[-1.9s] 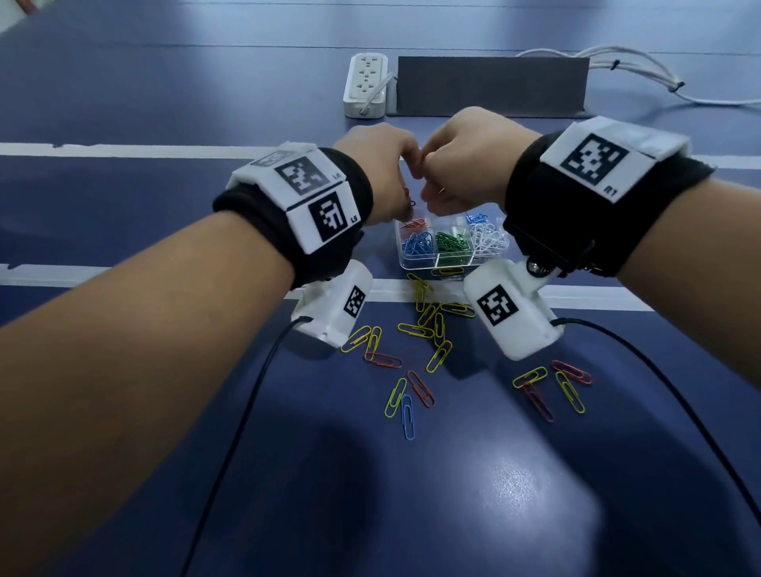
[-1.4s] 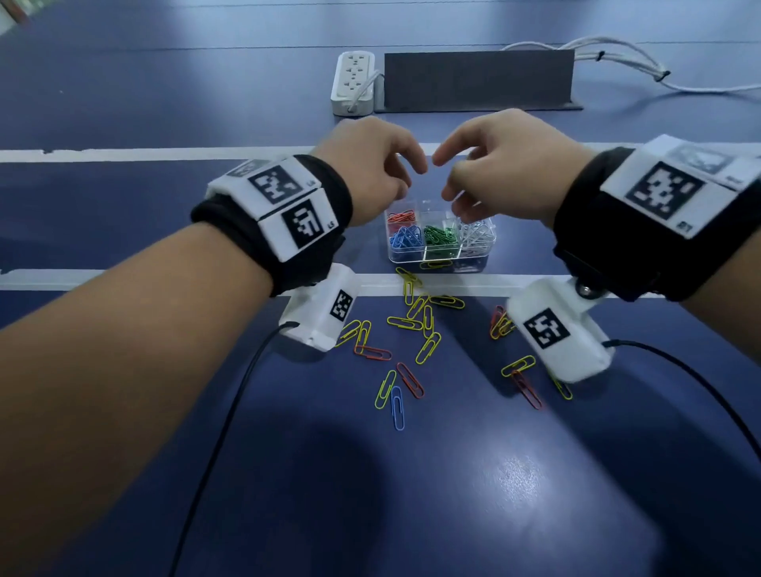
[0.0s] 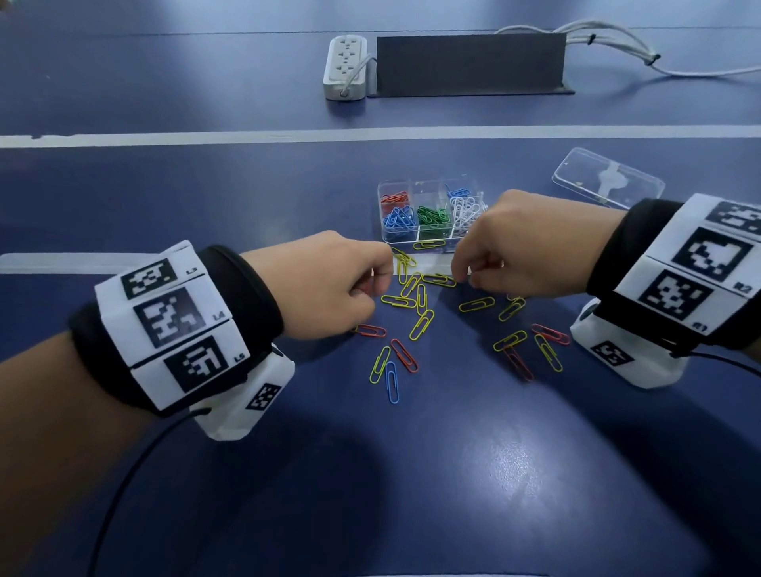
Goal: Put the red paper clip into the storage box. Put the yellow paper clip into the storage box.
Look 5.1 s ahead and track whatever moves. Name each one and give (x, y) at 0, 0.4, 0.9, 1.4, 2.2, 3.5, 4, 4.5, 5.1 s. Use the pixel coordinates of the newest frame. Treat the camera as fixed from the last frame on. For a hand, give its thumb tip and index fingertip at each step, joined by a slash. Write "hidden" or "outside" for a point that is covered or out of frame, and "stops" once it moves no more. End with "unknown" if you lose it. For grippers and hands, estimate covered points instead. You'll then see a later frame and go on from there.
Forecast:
left hand: (365, 292)/(383, 293) (382, 318)/(382, 323) (405, 301)/(420, 320) (432, 360)/(429, 342) (391, 216)/(401, 225) (386, 197)/(394, 133) (396, 231)/(384, 167) (406, 240)/(383, 178) (378, 244)/(358, 203)
right hand: (469, 273)/(448, 284) (478, 290)/(459, 284) (551, 317)/(533, 336) (548, 337)/(542, 322) (511, 370)/(500, 371) (405, 152)/(388, 162) (431, 181)/(427, 196) (407, 173)/(405, 175) (398, 381)/(373, 386)

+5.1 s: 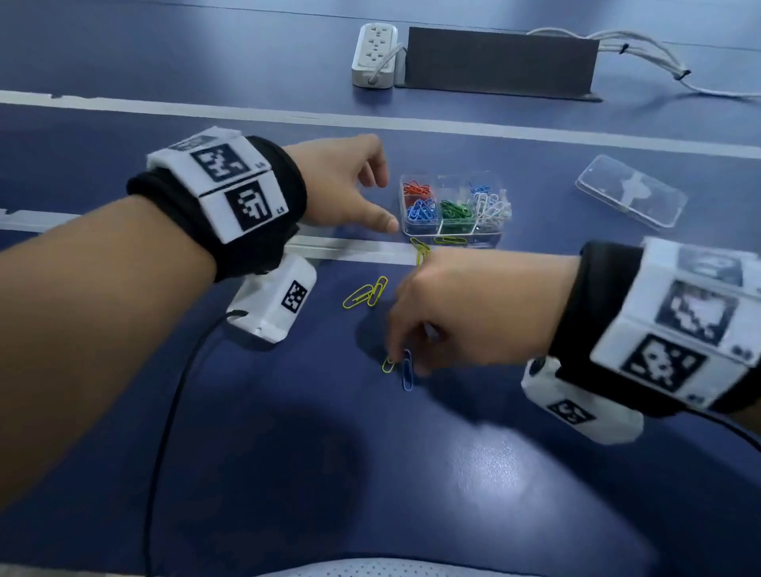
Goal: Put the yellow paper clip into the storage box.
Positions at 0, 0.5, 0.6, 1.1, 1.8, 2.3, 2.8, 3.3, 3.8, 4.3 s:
blue paper clip: (408, 370) (447, 267) (455, 248) (488, 161) hidden hidden hidden hidden hidden hidden
yellow paper clip: (390, 359) (391, 357) (392, 356) (392, 327) hidden hidden hidden hidden hidden hidden
yellow paper clip: (358, 296) (358, 296) (358, 296) (358, 296) (358, 296) (358, 296) (366, 317) hidden hidden hidden
left hand: (400, 230)/(383, 188) (405, 363)/(391, 301) (407, 370)/(392, 300) (407, 346)/(410, 287) (395, 298)/(413, 291) (388, 279)/(386, 279) (370, 315)/(362, 313) (426, 156)/(438, 169) (454, 159)/(463, 152) (453, 153)/(483, 138)
right hand: (414, 367)/(387, 371) (423, 377)/(422, 377) (429, 371)/(417, 372) (499, 145)/(473, 149) (443, 272)/(424, 275) (449, 267)/(440, 282) (433, 306)/(402, 311) (452, 154)/(438, 150) (461, 141)/(456, 148) (518, 135)/(480, 138)

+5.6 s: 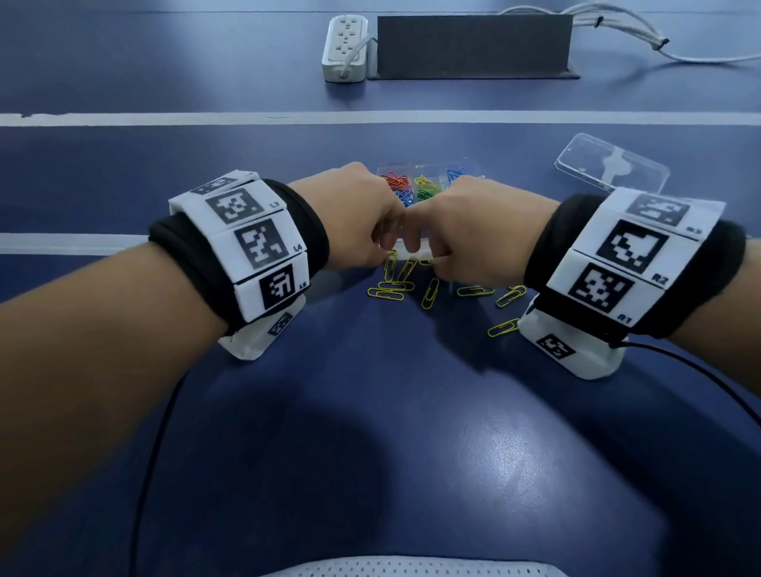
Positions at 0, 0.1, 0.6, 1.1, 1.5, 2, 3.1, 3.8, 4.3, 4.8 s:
yellow paper clip: hidden hidden hidden hidden hidden (524, 278) (524, 278) (524, 278) (529, 249) hidden
left hand: (387, 244)/(395, 244) (382, 243)/(398, 232) (404, 257)/(390, 249) (393, 246)/(411, 246) (415, 131)/(436, 124) (441, 144)/(458, 143) (389, 296)/(367, 288) (396, 253)/(420, 262) (390, 299)/(395, 296) (422, 155)/(436, 151)
right hand: (430, 253)/(403, 244) (428, 250)/(400, 241) (410, 254)/(406, 268) (443, 159)/(425, 168) (440, 141)/(419, 117) (495, 181)/(462, 187) (427, 300)/(417, 314) (517, 277)/(496, 281) (515, 261)/(479, 273) (436, 141)/(421, 137)

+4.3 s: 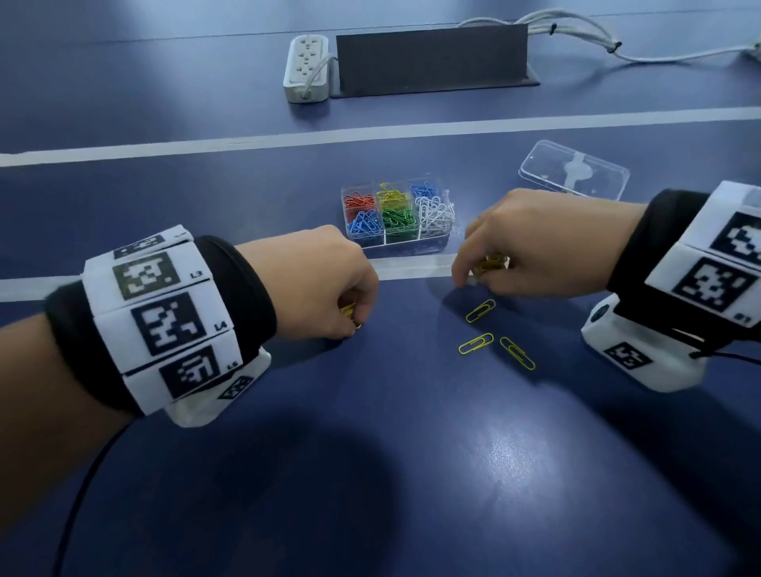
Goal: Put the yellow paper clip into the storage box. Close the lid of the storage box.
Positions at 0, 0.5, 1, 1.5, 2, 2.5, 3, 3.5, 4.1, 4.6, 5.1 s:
yellow paper clip: (480, 310) (480, 310) (480, 310) (480, 310) (499, 306) hidden hidden hidden hidden hidden hidden
yellow paper clip: (476, 344) (476, 344) (476, 344) (476, 344) (475, 343) (470, 299) (385, 179) hidden hidden hidden hidden
yellow paper clip: (517, 353) (517, 353) (517, 353) (517, 353) (517, 353) (519, 343) (449, 256) (390, 181) hidden hidden hidden
left hand: (358, 323)/(363, 320) (380, 176)/(395, 171) (398, 169)/(412, 164) (384, 164)/(406, 174) (492, 331)/(464, 314) (467, 295)/(459, 297) (385, 172)/(395, 181) (391, 229)/(362, 167) (374, 257)/(369, 181) (376, 253)/(359, 179) (372, 250)/(356, 187)
right hand: (480, 276)/(446, 289) (394, 161)/(380, 157) (421, 137)/(391, 137) (459, 226)/(444, 234) (510, 299)/(473, 294) (506, 346)/(502, 345) (464, 250)/(443, 260) (399, 160)/(382, 169) (413, 152)/(375, 177) (458, 149)/(429, 160) (567, 219)/(574, 164)

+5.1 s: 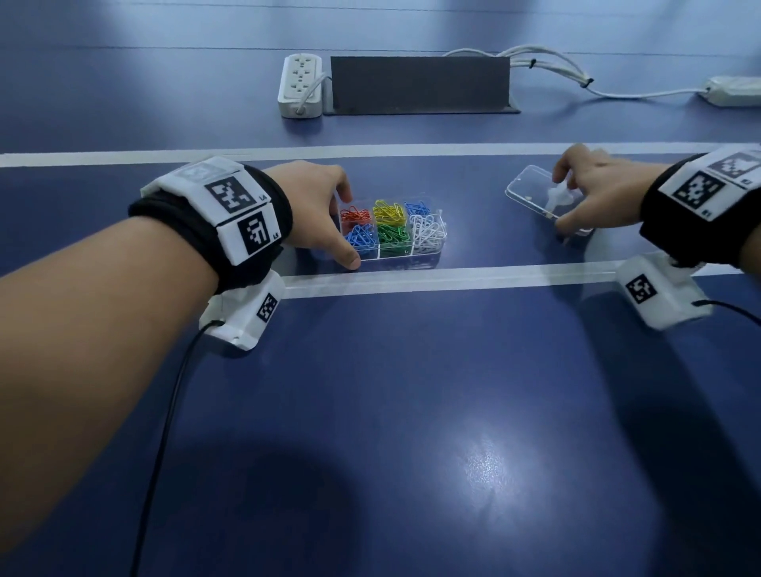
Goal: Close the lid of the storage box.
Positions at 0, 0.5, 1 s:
clear plastic lid: (555, 199) (429, 187) (384, 217)
right hand: (549, 238)/(554, 187) (448, 225)/(437, 165) (412, 251)/(384, 196)

